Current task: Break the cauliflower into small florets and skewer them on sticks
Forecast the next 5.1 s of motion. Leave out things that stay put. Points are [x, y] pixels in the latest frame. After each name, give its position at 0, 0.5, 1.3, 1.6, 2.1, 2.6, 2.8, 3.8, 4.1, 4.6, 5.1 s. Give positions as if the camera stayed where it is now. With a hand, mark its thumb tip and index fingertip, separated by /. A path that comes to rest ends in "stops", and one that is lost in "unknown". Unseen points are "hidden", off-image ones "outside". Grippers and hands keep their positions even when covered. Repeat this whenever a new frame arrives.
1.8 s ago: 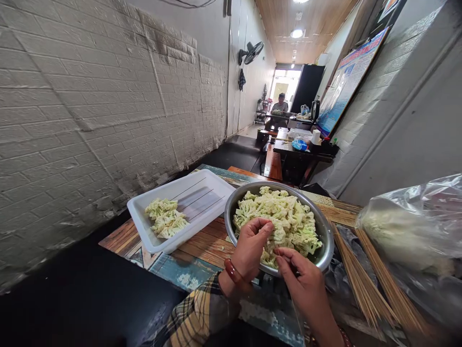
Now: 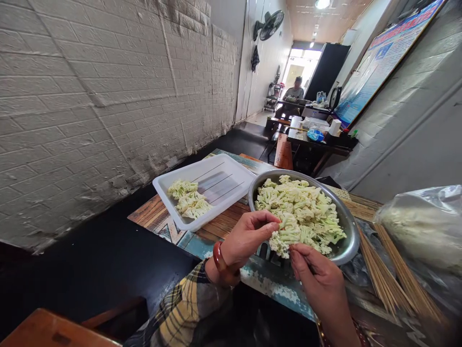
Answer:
bamboo skewer with cauliflower: [285, 241] [288, 241] [310, 240] [328, 238] [325, 230] [323, 231] [323, 235] [311, 240] stops
small cauliflower floret: hidden hidden hidden hidden [295, 186] [296, 194] [306, 204] [298, 207] [299, 207] [298, 206] [302, 210]
left hand: [283, 225]/[283, 229] [292, 221]/[289, 223] [316, 227]/[307, 234] [327, 220]/[323, 222] [300, 191]/[303, 188] [306, 195]/[301, 187] [314, 204]/[303, 201] [306, 208]/[291, 202] [309, 208]/[292, 201] [305, 208]/[292, 202] [311, 213]/[300, 205]
right hand: [292, 253]/[284, 253] [295, 257]/[285, 256] [314, 250]/[305, 260] [328, 250]/[318, 257] [332, 241]/[322, 246] [332, 242]/[322, 250] [332, 247]/[324, 257] [319, 250]/[313, 262] stops

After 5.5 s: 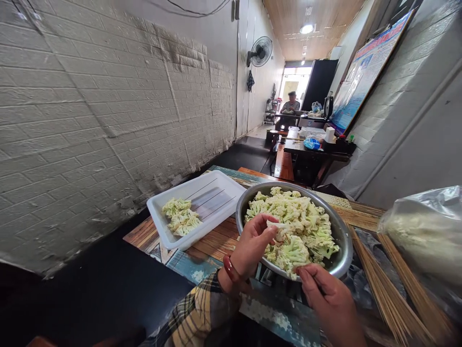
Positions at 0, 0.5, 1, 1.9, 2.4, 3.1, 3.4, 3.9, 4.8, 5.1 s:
bamboo skewer with cauliflower: [294, 258] [293, 258] [293, 257] [291, 253] [290, 258] [308, 254] [310, 253] [309, 252] [303, 257] [301, 258]
small cauliflower floret: [277, 227] [278, 228] [281, 231] [282, 231] [281, 236] [305, 238] [305, 236] [306, 236] [300, 241] [297, 241]
small cauliflower floret: hidden hidden hidden hidden hidden hidden hidden [295, 206] [294, 220] [293, 220]
left hand: [280, 228]/[279, 225] [282, 228]/[278, 229] [286, 231]/[282, 234] [290, 230]/[286, 231] [290, 234]/[286, 237] [290, 210]/[290, 207] [292, 214]/[300, 208] [297, 208]/[294, 209] [300, 227]/[300, 213] [292, 222]/[290, 218]
right hand: [301, 270]/[296, 283] [301, 271]/[297, 285] [300, 273]/[297, 287] [298, 272]/[290, 272] [299, 275]/[290, 282] [320, 271]/[309, 276] [319, 269]/[309, 274] [317, 269]/[309, 276] [311, 273]/[304, 280] [309, 277]/[303, 281]

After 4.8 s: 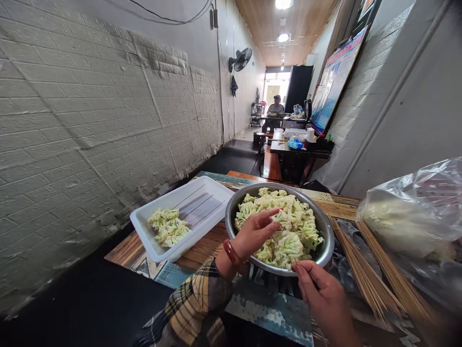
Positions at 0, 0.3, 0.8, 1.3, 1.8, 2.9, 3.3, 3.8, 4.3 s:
small cauliflower floret: [279, 219] [278, 218] [279, 223] [278, 224] [278, 229] [279, 231] [281, 228] [279, 231] [283, 232]
left hand: [284, 225]/[284, 212] [277, 221]/[276, 217] [276, 221]/[274, 222] [276, 223]/[275, 226] [273, 226]/[270, 238] [274, 233]/[266, 244] [277, 229]/[278, 230] [277, 229]/[278, 236] [280, 230]/[283, 240]
right hand: [297, 267]/[292, 275] [296, 271]/[291, 276] [292, 268]/[289, 279] [294, 268]/[289, 277] [296, 270]/[291, 279] [299, 273]/[294, 282] [297, 271]/[293, 280] [291, 285]/[286, 280] [296, 286]/[287, 285]

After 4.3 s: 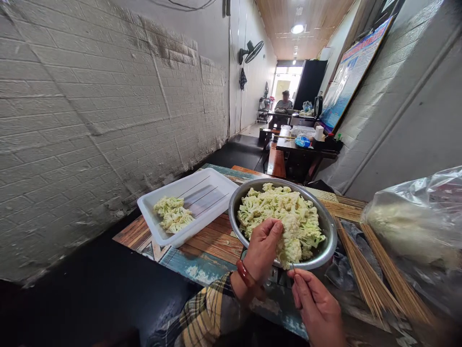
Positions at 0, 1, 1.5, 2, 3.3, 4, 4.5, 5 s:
bamboo skewer with cauliflower: [290, 249] [288, 247] [290, 240] [280, 243] [289, 238] [296, 230] [280, 223] [239, 214]
left hand: [284, 223]/[285, 233] [282, 221]/[284, 234] [267, 211]/[279, 215] [275, 219]/[280, 222] [287, 216]/[291, 217] [252, 203]/[262, 201] [261, 252]/[266, 247] [206, 255]/[213, 253]
right hand: [295, 277]/[286, 276] [290, 271]/[283, 268] [294, 264]/[289, 267] [281, 266]/[276, 268] [290, 261]/[282, 263] [298, 245]/[292, 248] [281, 236]/[277, 233] [242, 226]/[241, 226]

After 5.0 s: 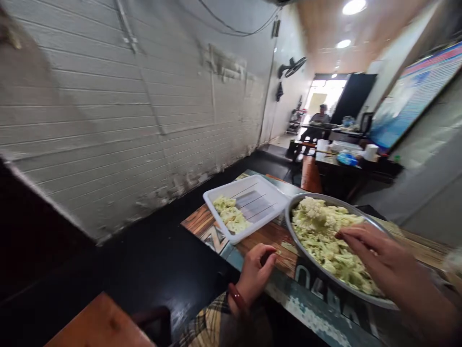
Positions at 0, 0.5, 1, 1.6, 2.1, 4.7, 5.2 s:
bamboo skewer with cauliflower: [325, 224] [246, 214] [243, 225] [240, 222] [236, 228] [239, 216] [239, 216]
left hand: [276, 256]/[278, 256] [267, 264]/[271, 263] [274, 264]/[277, 260] [273, 262]/[276, 258] [272, 261]/[276, 258] [328, 252]/[330, 249] [326, 254]/[328, 251]
right hand: [333, 236]/[327, 236] [257, 206]/[256, 210] [249, 218]/[247, 224] [245, 214]/[242, 218] [237, 236]/[236, 230] [444, 307]/[445, 318] unknown

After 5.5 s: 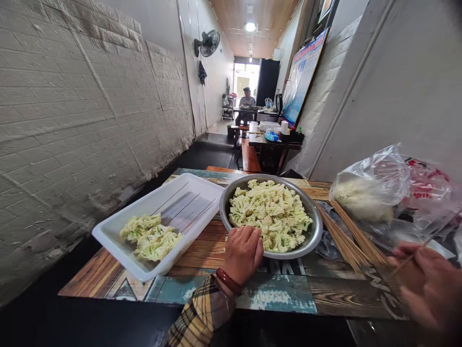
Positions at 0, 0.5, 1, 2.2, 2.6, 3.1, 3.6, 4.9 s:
thin bare bamboo skewer: hidden [338, 251] [303, 264] [306, 235] [286, 236] stops
left hand: [261, 239]/[263, 233] [273, 270]/[276, 277] [285, 267]/[282, 274] [270, 211]/[267, 215] [265, 211]/[264, 212] [262, 213]/[260, 212] [263, 214]/[260, 213] [265, 214]/[263, 211]

